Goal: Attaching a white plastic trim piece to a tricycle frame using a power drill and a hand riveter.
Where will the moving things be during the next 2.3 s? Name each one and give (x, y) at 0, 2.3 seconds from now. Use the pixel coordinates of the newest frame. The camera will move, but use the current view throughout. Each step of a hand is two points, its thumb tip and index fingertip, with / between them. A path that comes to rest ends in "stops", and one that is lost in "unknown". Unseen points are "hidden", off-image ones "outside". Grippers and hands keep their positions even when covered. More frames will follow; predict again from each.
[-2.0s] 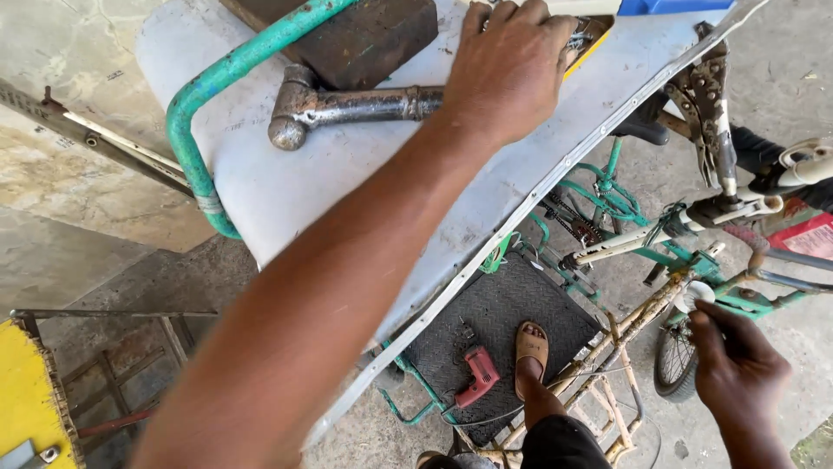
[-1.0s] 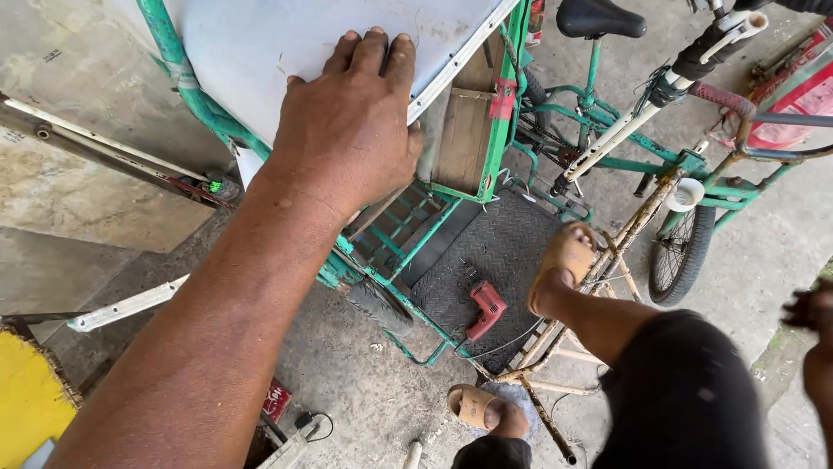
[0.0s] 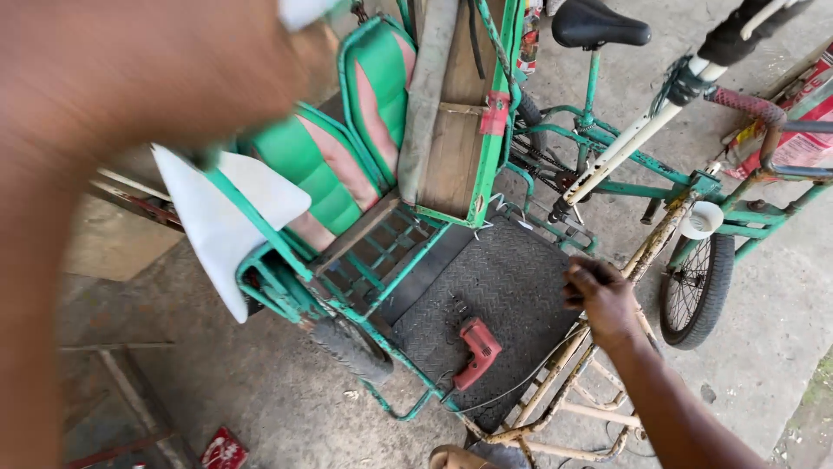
red power drill: (478, 347) outside
left hand: (397, 129)/(373, 22) outside
right hand: (574, 272)/(575, 265) outside

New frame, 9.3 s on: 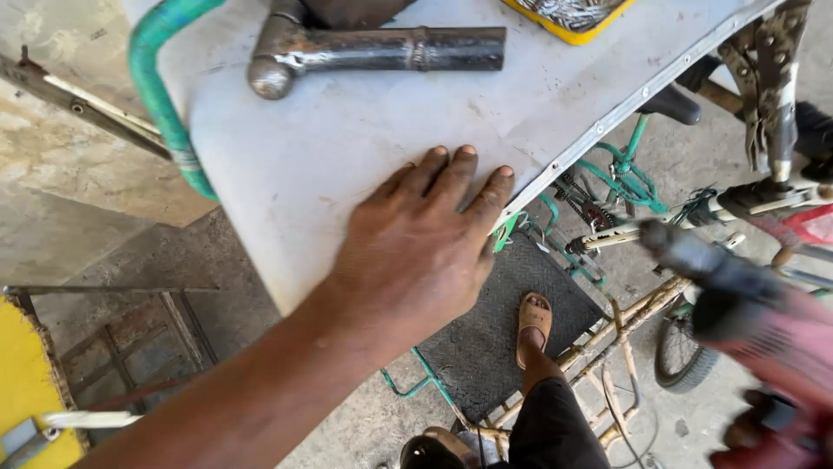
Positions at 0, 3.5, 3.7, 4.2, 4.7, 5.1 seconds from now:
red power drill: (768, 339) (479, 332) stops
long white plastic trim strip: (510, 211) (499, 203) (514, 203) (502, 231) stops
left hand: (502, 252)/(504, 163) (491, 229)/(501, 173) (501, 234)/(515, 160) (485, 97)/(484, 73) (468, 49)/(473, 40) (467, 50)/(474, 42)
right hand: (774, 392)/(769, 389) (590, 259)/(591, 255) (728, 121)/(736, 115) (566, 8)/outside outside outside

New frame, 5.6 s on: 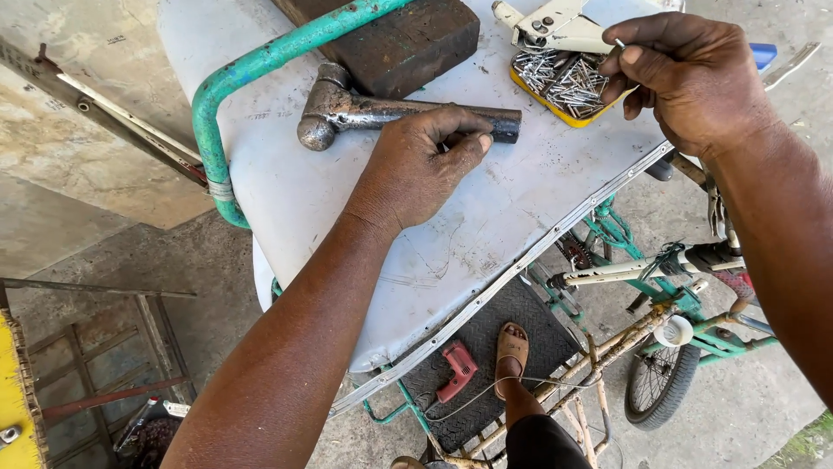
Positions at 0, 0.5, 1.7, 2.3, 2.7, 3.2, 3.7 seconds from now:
long white plastic trim strip: (501, 281) (501, 281) (501, 281) (501, 281) (501, 272) stops
small silver blind rivet: (621, 46) (600, 169) hidden (449, 161) hidden hidden hidden
small silver blind rivet: hidden hidden hidden (659, 150) (599, 247) (558, 250) (581, 227)
left hand: (485, 143)/(490, 132) (490, 143)/(494, 131) (482, 135)/(491, 129) (490, 174)/(492, 155) (465, 298)/(474, 276) (468, 309)/(490, 276) (461, 315)/(486, 278)
right hand: (622, 54)/(613, 41) (610, 178)/(606, 166) (597, 72)/(605, 68) (662, 161)/(655, 159) (586, 266)/(584, 253) (558, 258)/(559, 251) (581, 228)/(585, 226)

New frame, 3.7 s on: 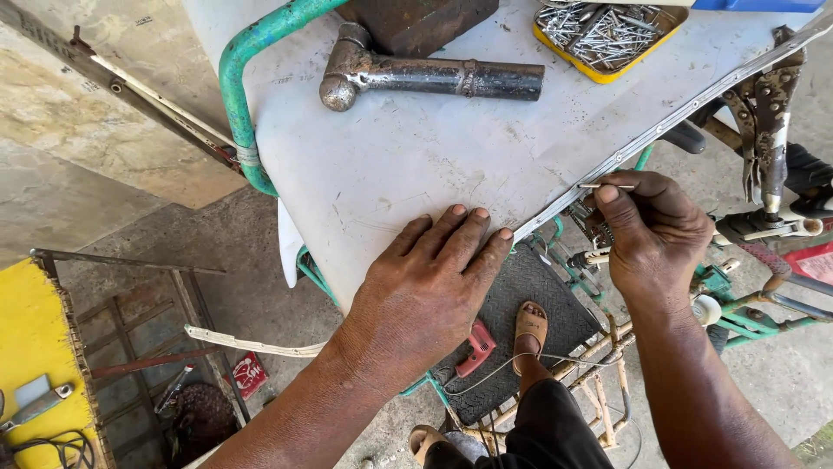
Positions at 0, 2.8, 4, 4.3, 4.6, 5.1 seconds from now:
cream hand riveter with blue grips: (677, 3) (782, 252) (692, 239) stops
long white plastic trim strip: (523, 232) (490, 248) stops
left hand: (480, 271)/(505, 234) (578, 198)/(585, 185) (575, 194)/(593, 191) stops
right hand: (605, 187)/(610, 185) (778, 272)/(799, 255) (700, 249)/(721, 235) (701, 239)/(730, 252) (703, 242)/(748, 262) (705, 239)/(753, 266)

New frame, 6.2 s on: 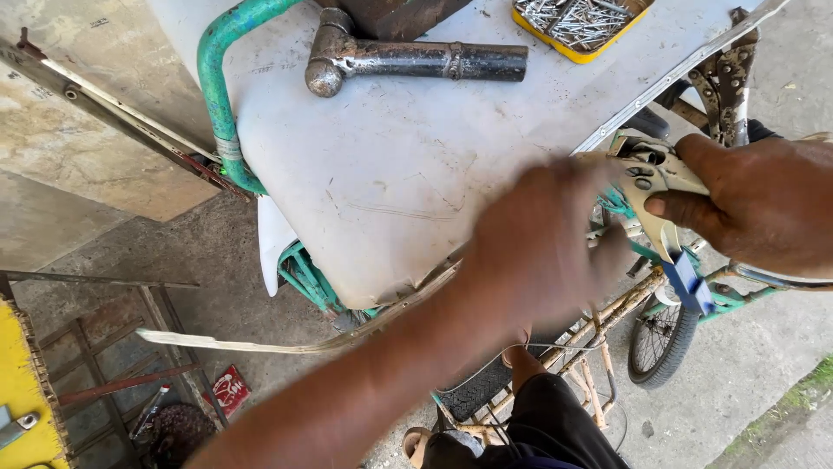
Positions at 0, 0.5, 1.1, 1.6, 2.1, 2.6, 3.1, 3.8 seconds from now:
cream hand riveter with blue grips: (657, 189) (662, 203) (664, 214) (671, 218) (671, 222) (673, 211) stops
left hand: (618, 233)/(621, 178) (712, 287)/(768, 286) (648, 318)/(757, 296) (679, 337)/(714, 356) (677, 314)/(682, 335) (654, 318)/(776, 288) (686, 334)/(718, 338) (659, 330)/(746, 291)
right hand: (651, 209)/(697, 189) (631, 222)/(681, 199) (624, 243)/(653, 209) (619, 228)/(653, 190) (692, 246)/(715, 169) (655, 262)/(642, 213) (628, 238)/(646, 209) (643, 264)/(626, 192)

